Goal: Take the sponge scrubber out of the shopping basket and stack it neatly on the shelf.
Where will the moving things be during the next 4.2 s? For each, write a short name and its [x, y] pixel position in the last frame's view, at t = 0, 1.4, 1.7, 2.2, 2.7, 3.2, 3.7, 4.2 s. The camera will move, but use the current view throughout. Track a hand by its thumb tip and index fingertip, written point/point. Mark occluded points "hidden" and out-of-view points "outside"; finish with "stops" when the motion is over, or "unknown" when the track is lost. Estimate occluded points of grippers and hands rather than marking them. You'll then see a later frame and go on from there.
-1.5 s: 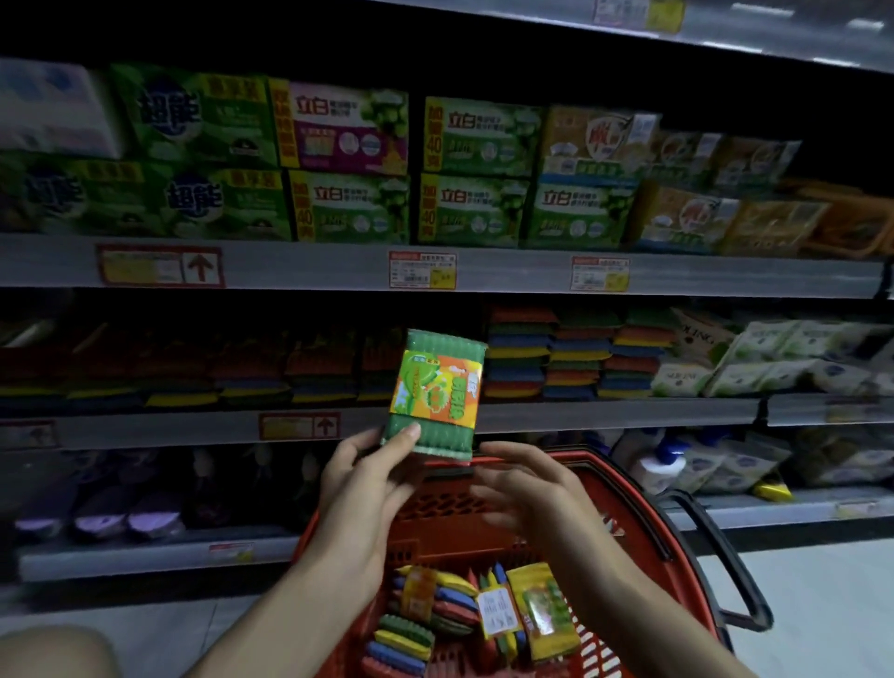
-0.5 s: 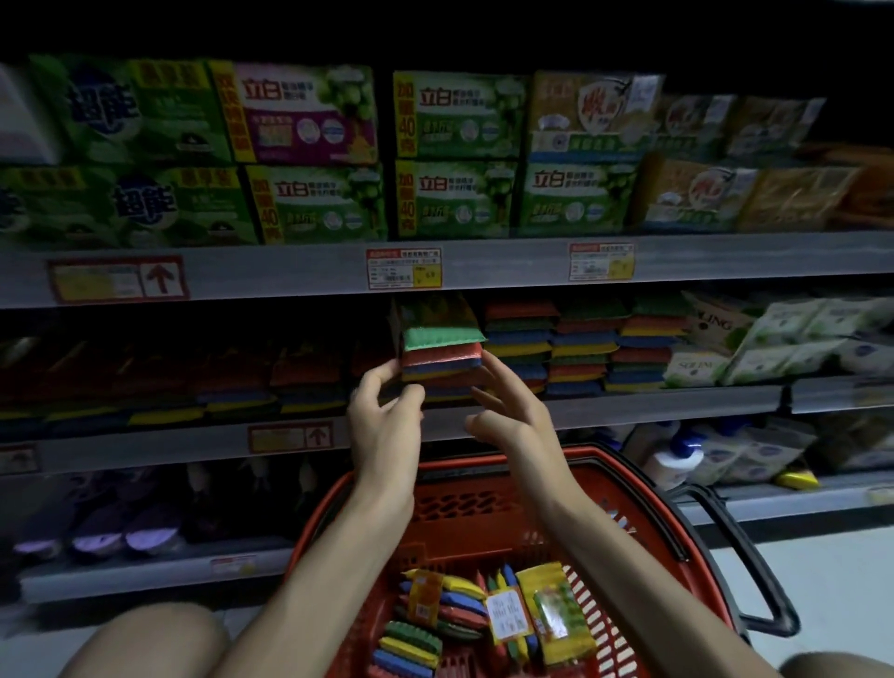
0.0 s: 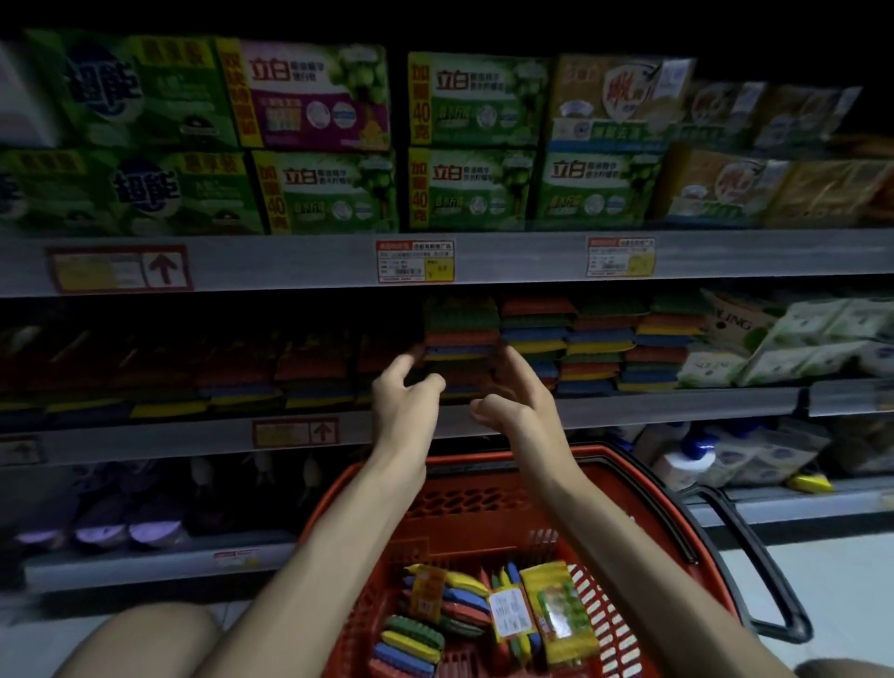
green and red faced sponge scrubber pack: [408, 649] [408, 649] [408, 649] [408, 649] [408, 649] [408, 649] [408, 649] outside
green-faced multicolour sponge scrubber pack: [448, 600] [448, 600] [448, 600] [448, 600] [448, 600] [419, 638] [391, 652] [417, 639]
left hand: [441, 373]/[413, 347] [458, 460]/[452, 419] [447, 535]/[452, 499] [344, 639]/[352, 590] outside/[344, 667] outside/[344, 651] outside/[344, 667] outside
right hand: [466, 404]/[485, 341] [510, 468]/[531, 393] [538, 558]/[543, 484] [570, 666]/[567, 622] outside/[494, 641] outside/[430, 606] outside/[368, 631] outside/[386, 668]

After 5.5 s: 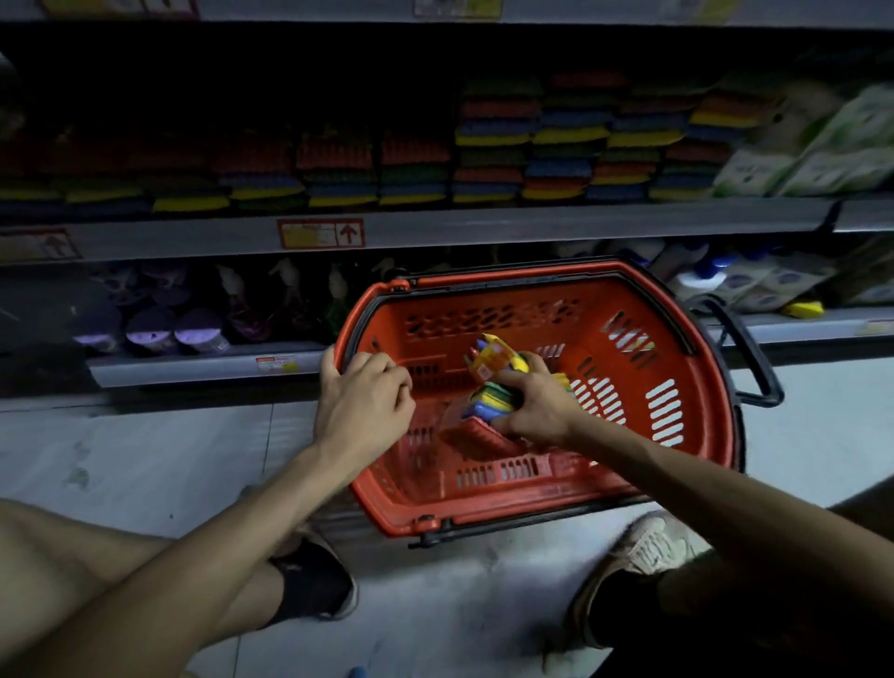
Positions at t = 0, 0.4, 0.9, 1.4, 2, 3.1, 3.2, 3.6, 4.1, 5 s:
green and red faced sponge scrubber pack: [490, 415] [534, 374] [548, 288] [508, 234] [458, 202] [521, 213] [527, 218] [534, 216] [526, 251] [520, 255]
green-faced multicolour sponge scrubber pack: [497, 362] [551, 308] [552, 252] [574, 288] [567, 305] [575, 379] [571, 383] [564, 364] [582, 376] [581, 379]
left hand: [403, 388]/[404, 391] [419, 368]/[420, 356] [458, 277]/[481, 263] [464, 236]/[467, 252] [414, 217]/[424, 220] [476, 308]/[463, 207] [478, 312]/[474, 211] [523, 314]/[519, 278] [489, 320]/[473, 257] [499, 269]/[475, 263]
right hand: [488, 428]/[486, 394] [534, 373]/[531, 352] [546, 308]/[529, 283] [565, 258]/[535, 242] [617, 249]/[584, 299] [551, 308]/[546, 251] [552, 310]/[543, 256] [574, 294]/[551, 229] [591, 295]/[544, 241] [566, 313]/[542, 231]

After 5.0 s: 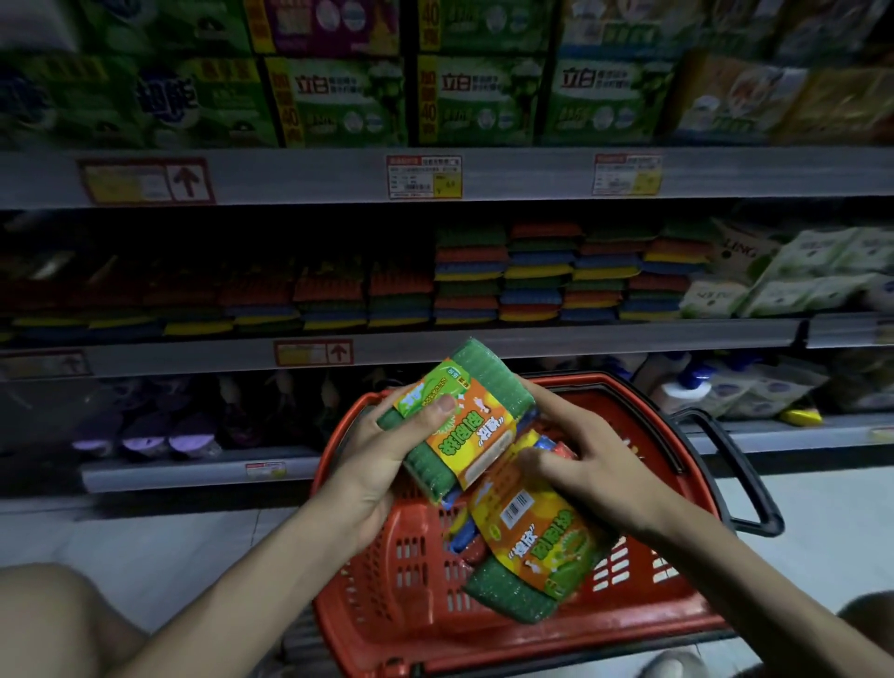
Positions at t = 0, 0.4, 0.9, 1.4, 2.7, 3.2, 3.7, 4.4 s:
green and red faced sponge scrubber pack: [458, 418] [412, 381] [400, 370] [408, 412] [379, 296] [387, 265] [389, 256] [396, 255]
green-faced multicolour sponge scrubber pack: [531, 531] [511, 499] [517, 500] [519, 537] [396, 424] [388, 414] [397, 398] [401, 378]
left hand: [458, 409]/[444, 392] [390, 373]/[404, 368] [366, 362]/[363, 354] [400, 376]/[389, 341] [347, 356]/[347, 325] [344, 316]/[341, 276] [346, 303]/[346, 271] [356, 286]/[354, 267]
right hand: [523, 452]/[499, 372] [525, 411]/[505, 386] [508, 387]/[496, 403] [452, 436]/[453, 362] [408, 325]/[417, 297] [405, 334]/[412, 286] [406, 320]/[419, 272] [413, 308]/[421, 265]

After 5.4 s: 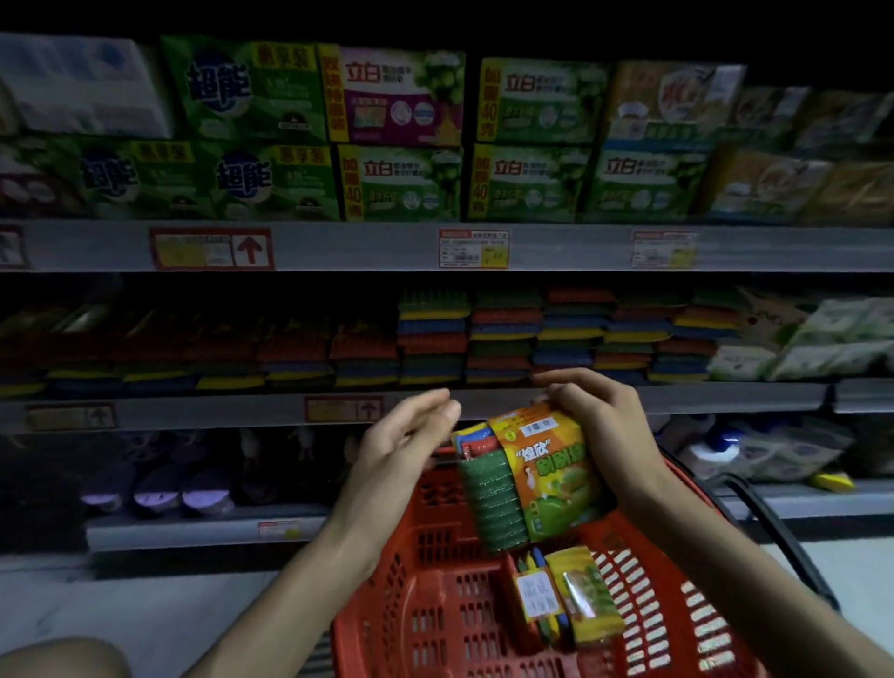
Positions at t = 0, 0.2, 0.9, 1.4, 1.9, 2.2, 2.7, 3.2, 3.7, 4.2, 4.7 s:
green-faced multicolour sponge scrubber pack: [531, 475] [573, 494] [540, 472] [552, 466] [538, 475] [551, 489] [551, 486] [556, 447] [488, 414] [370, 374] [342, 350]
left hand: [463, 407]/[459, 389] [531, 482]/[510, 430] [539, 509]/[513, 462] [527, 477]/[528, 420] [539, 530]/[524, 410] [576, 548]/[538, 427] [558, 513]/[539, 436] [521, 449]/[496, 410] [460, 457]/[430, 425] [339, 413]/[318, 413] [305, 417]/[292, 390]
right hand: [551, 388]/[534, 382] [599, 400]/[577, 406] [611, 449]/[577, 421] [623, 434]/[591, 405] [620, 456]/[604, 447] [626, 455]/[622, 460] [626, 450]/[623, 454] [610, 443]/[594, 417] [558, 402]/[555, 377] [404, 470]/[400, 416] [348, 458]/[364, 377]

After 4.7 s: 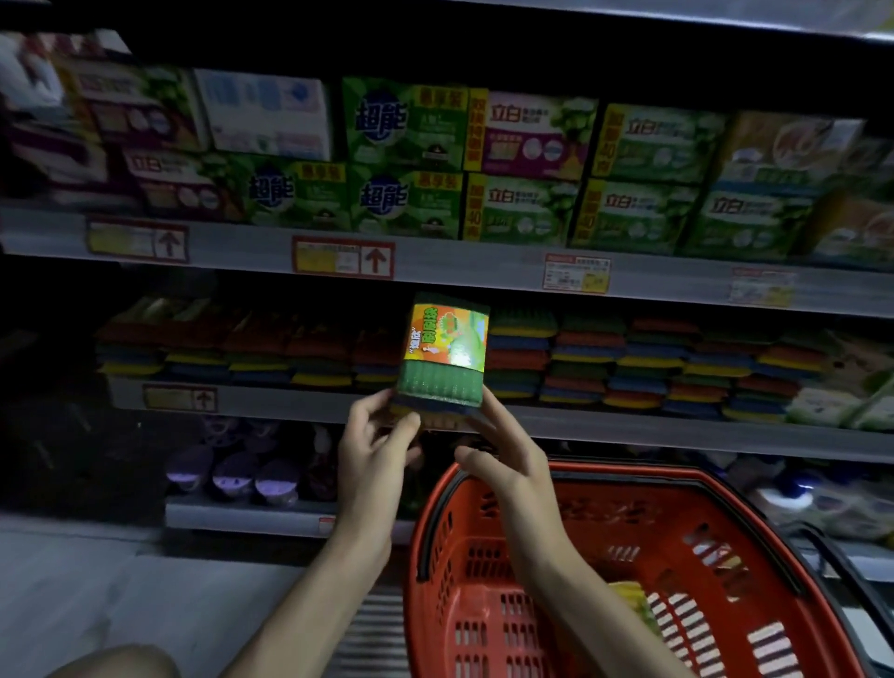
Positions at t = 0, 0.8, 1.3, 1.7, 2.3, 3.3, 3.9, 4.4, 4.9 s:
green-faced multicolour sponge scrubber pack: [444, 356] [442, 338] [450, 335] stops
left hand: [411, 414]/[402, 389] [401, 387]/[397, 355] [412, 362]/[399, 343] [419, 364]/[399, 347] [423, 372]/[398, 348] [508, 478]/[511, 434] [590, 660]/[591, 606] [578, 633]/[629, 612] [590, 658]/[597, 593]
right hand: [459, 455]/[470, 383] [458, 403]/[473, 345] [459, 381]/[486, 337] [454, 374]/[488, 334] [465, 382]/[484, 341] [564, 487]/[565, 427] outside/[719, 651] [715, 660]/[705, 634] [718, 666]/[701, 635]

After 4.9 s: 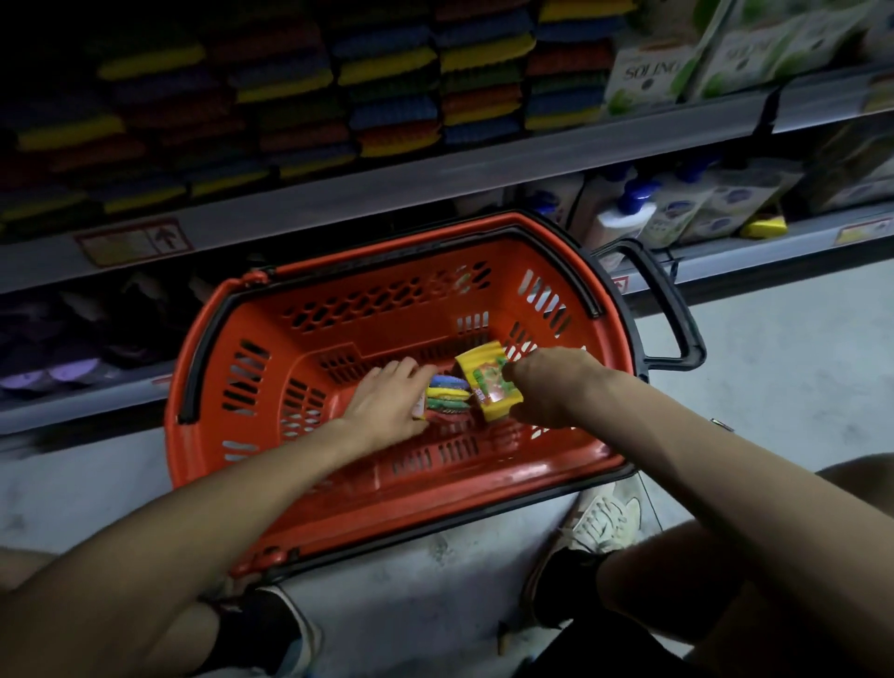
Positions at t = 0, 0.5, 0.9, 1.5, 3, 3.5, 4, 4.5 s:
red-faced multicolour sponge scrubber pack: [439, 398] [418, 343] [408, 344] [455, 313] [548, 342] [450, 343] [400, 358] [397, 412]
yellow and red faced sponge scrubber pack: [490, 380] [490, 380] [490, 380] [490, 380] [435, 392] [308, 324] [239, 292] [243, 299]
left hand: [427, 423]/[434, 368] [389, 357]/[383, 342] [341, 363]/[382, 345] [404, 337]/[424, 320] [417, 434]/[421, 359] [274, 350]/[283, 306] [148, 291]/[225, 284] [174, 267]/[223, 278]
right hand: [514, 404]/[512, 379] [438, 393]/[449, 344] [443, 376]/[446, 300] [492, 280]/[501, 203] [536, 356]/[523, 294] [390, 359]/[423, 310] [340, 333]/[378, 306] [292, 328]/[299, 264]

